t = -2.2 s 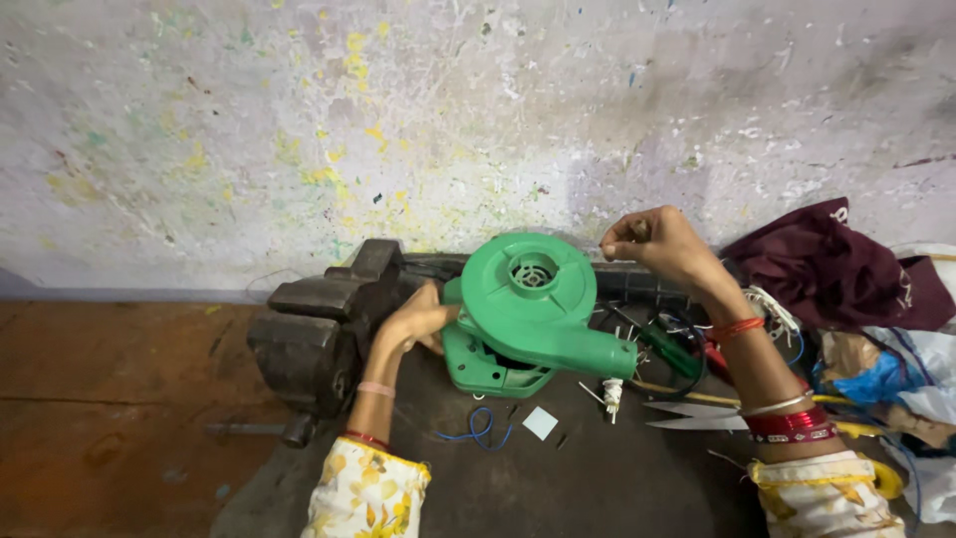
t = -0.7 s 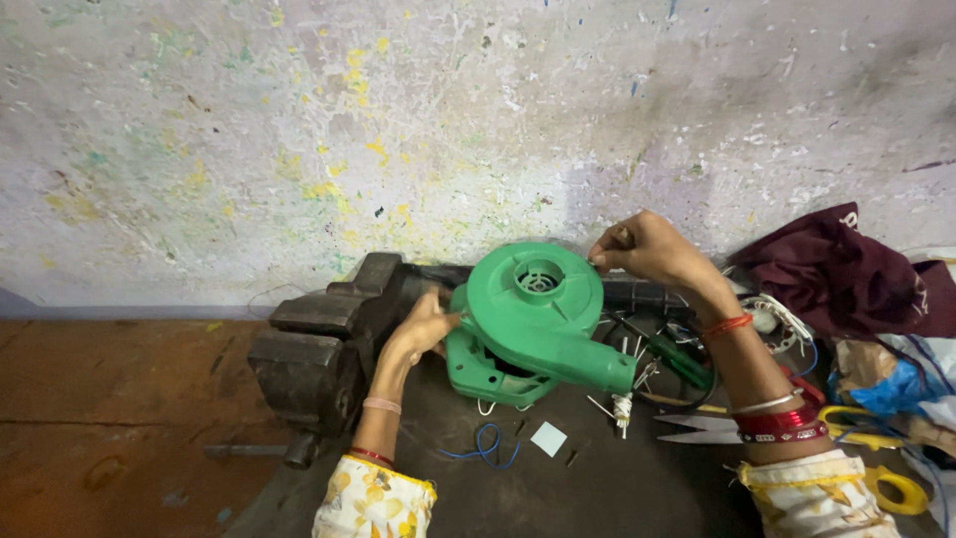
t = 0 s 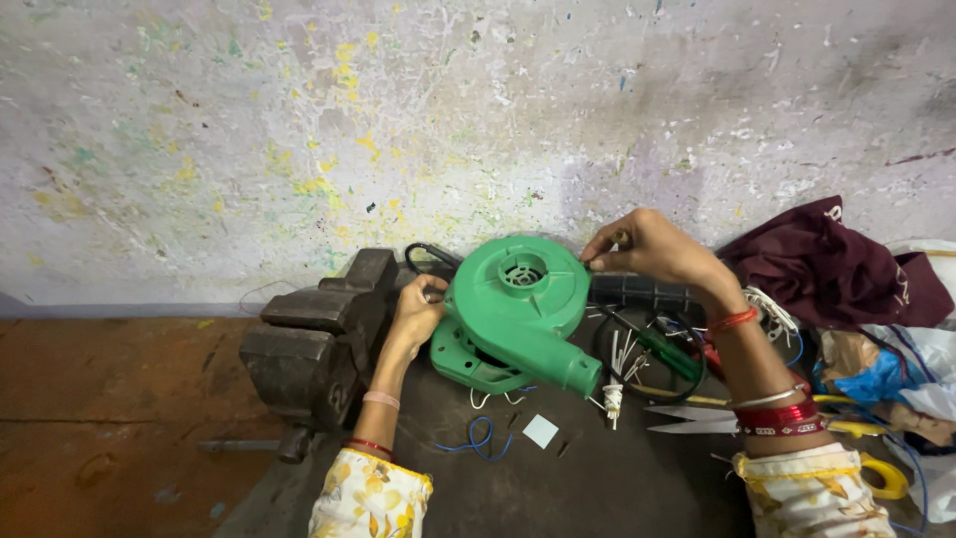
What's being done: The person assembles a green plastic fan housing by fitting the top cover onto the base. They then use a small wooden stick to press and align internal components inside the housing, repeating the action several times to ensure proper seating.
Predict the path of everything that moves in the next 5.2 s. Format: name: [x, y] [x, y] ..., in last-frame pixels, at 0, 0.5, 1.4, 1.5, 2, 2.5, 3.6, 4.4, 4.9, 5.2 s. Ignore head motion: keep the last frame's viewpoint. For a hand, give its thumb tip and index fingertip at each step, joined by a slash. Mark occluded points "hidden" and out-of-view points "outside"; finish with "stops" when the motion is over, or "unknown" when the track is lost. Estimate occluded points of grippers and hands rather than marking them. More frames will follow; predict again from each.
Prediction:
small yellow-brown screwdriver: [623, 239] [610, 248] [613, 244] [614, 243] [612, 241] [611, 243] [608, 245] [615, 222] stops
left hand: [450, 305]/[448, 286] [456, 304]/[453, 286] [455, 304]/[454, 284] [455, 303]/[454, 284] [449, 293]/[436, 283] [481, 281]/[467, 267] [475, 277]/[470, 259] stops
right hand: [595, 266]/[586, 257] [593, 268]/[591, 257] [597, 269]/[591, 258] [602, 269]/[594, 256] [597, 270]/[587, 254] [591, 264]/[585, 253] [585, 264]/[591, 260] [666, 153]/[639, 172] [660, 154]/[628, 176] [654, 157]/[602, 163]

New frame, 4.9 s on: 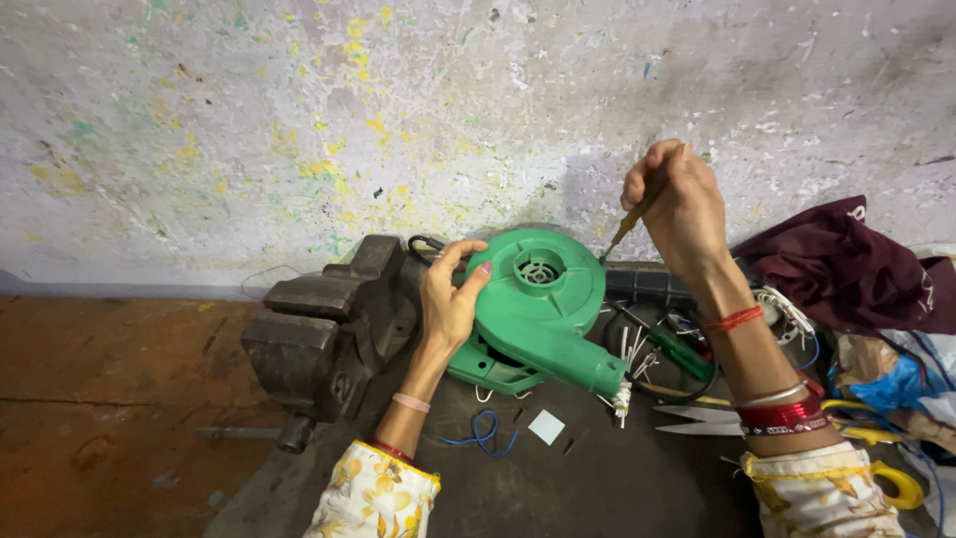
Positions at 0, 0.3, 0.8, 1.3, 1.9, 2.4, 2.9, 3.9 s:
small yellow-brown screwdriver: [633, 215] [631, 213] [617, 212] stops
right hand: [688, 144]/[652, 166] [682, 146]/[626, 152] [613, 159]/[605, 136] [624, 172]/[614, 145] [627, 171]/[606, 144] [616, 179]/[630, 158] [620, 172]/[603, 150] [631, 169]/[608, 144]

